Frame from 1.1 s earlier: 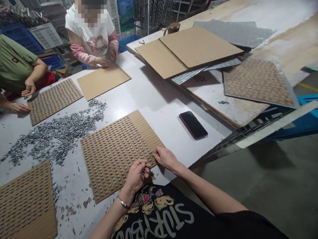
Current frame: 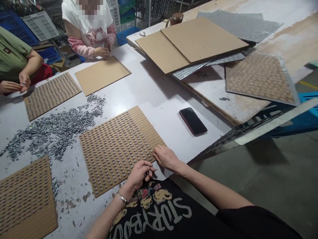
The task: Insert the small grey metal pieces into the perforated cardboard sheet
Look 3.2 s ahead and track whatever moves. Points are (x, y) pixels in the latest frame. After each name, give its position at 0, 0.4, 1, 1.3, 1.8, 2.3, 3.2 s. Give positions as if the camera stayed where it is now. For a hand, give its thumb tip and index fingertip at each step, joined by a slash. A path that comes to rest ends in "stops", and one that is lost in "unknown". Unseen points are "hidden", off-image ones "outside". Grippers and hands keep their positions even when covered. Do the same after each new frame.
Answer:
left hand: (152, 168)/(150, 166) (151, 168)/(150, 166) (149, 158)/(151, 166) (154, 167)/(153, 172) (151, 167)/(151, 171) (153, 168)/(153, 170) (156, 169)/(155, 170)
right hand: (154, 153)/(155, 154) (154, 152)/(155, 153) (149, 173)/(150, 174) (154, 172)/(154, 173) (154, 172)/(152, 175) (156, 168)/(152, 170) (159, 156)/(159, 158)

